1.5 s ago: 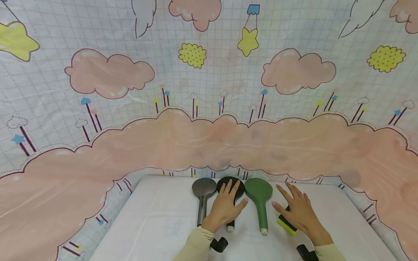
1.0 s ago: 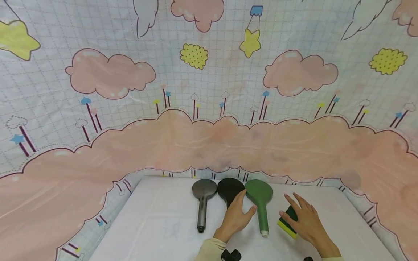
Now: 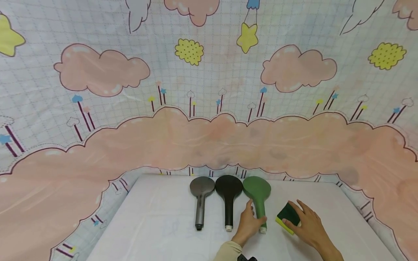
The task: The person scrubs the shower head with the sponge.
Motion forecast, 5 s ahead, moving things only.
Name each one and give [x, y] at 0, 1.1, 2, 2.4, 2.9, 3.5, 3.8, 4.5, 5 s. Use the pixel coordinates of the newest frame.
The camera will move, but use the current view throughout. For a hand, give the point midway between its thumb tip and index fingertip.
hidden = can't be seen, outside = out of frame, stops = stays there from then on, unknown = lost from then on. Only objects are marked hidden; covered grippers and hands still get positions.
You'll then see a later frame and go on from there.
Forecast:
green shower head: [258, 196] [260, 197] [264, 191] [265, 190] [261, 186] [252, 184] [247, 184] [239, 181] [234, 179]
green and yellow sponge: [287, 217] [288, 217] [288, 216] [288, 216] [288, 217] [287, 216] [287, 212] [278, 199] [265, 194]
left hand: [255, 207] [261, 215] [263, 211] [262, 211] [255, 210] [245, 207] [240, 208] [229, 207] [227, 205]
right hand: [281, 211] [281, 214] [281, 218] [281, 219] [280, 218] [280, 217] [280, 214] [272, 202] [259, 198]

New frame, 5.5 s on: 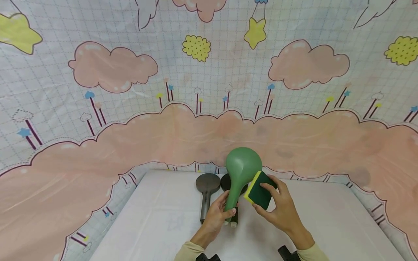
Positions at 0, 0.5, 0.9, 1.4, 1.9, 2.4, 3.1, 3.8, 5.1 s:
green shower head: [241, 174] [242, 174] [241, 174] [241, 176] [240, 178] [240, 178] [237, 180] [236, 181] [236, 184]
green and yellow sponge: [260, 191] [252, 190] [249, 192] [255, 187] [255, 188] [260, 186] [256, 191] [259, 188] [260, 187]
left hand: [229, 199] [231, 197] [229, 198] [227, 199] [227, 199] [224, 200] [221, 200] [218, 202] [218, 204]
right hand: [253, 195] [245, 196] [241, 197] [247, 192] [248, 194] [252, 191] [248, 196] [252, 192] [252, 192]

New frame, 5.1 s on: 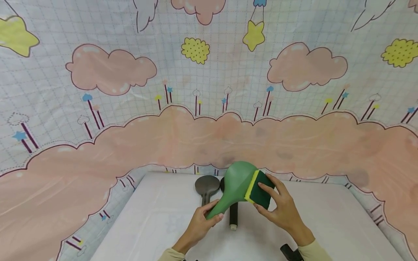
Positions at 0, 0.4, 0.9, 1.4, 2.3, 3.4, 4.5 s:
green and yellow sponge: [259, 189] [263, 184] [264, 181] [256, 187] [260, 179] [258, 176] [249, 180]
right hand: [252, 194] [256, 189] [257, 186] [249, 192] [254, 182] [251, 180] [241, 184]

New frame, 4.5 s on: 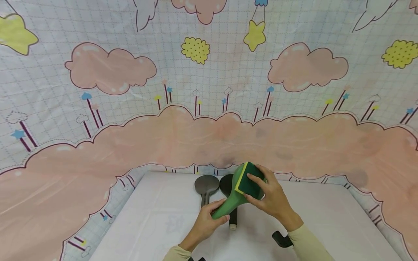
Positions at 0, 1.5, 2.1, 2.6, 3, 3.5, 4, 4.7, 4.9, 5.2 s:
green shower head: [235, 194] [235, 184] [236, 179] [235, 181] stops
green and yellow sponge: [249, 181] [250, 182] [251, 183] [256, 184] [260, 182] [261, 181] [258, 183] [254, 188] [257, 186] [261, 183]
right hand: [242, 185] [242, 187] [244, 188] [248, 188] [253, 186] [254, 185] [251, 188] [247, 193] [251, 192] [255, 189]

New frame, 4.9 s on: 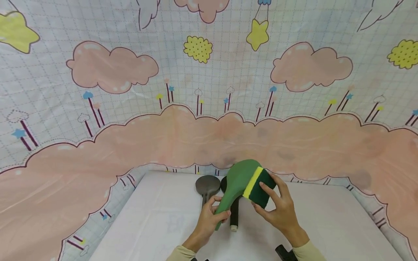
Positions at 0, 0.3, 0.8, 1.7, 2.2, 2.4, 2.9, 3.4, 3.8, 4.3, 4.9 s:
green shower head: [238, 184] [238, 185] [238, 186] [238, 187] [239, 193] [240, 194] [240, 196] [240, 188] [238, 183] stops
green and yellow sponge: [259, 187] [263, 184] [264, 186] [270, 184] [274, 186] [275, 186] [274, 185] [270, 183] [265, 182] [258, 186] [258, 186]
left hand: [224, 206] [223, 208] [222, 210] [219, 209] [215, 213] [216, 214] [216, 215] [220, 208] [224, 201] [224, 197] [228, 201]
right hand: [253, 193] [257, 190] [258, 191] [265, 189] [270, 187] [271, 186] [271, 186] [266, 186] [258, 187] [250, 191] [250, 191]

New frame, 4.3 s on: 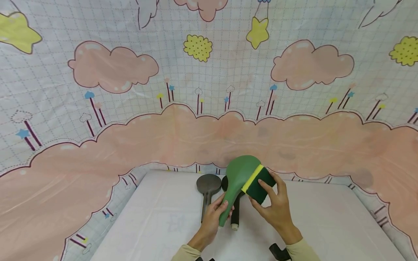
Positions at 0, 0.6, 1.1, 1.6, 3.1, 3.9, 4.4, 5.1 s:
green and yellow sponge: [258, 184] [258, 184] [254, 189] [248, 195] [245, 205] [244, 205] [244, 203] [254, 193]
right hand: [250, 189] [250, 190] [246, 194] [241, 202] [237, 212] [235, 213] [236, 211] [247, 200]

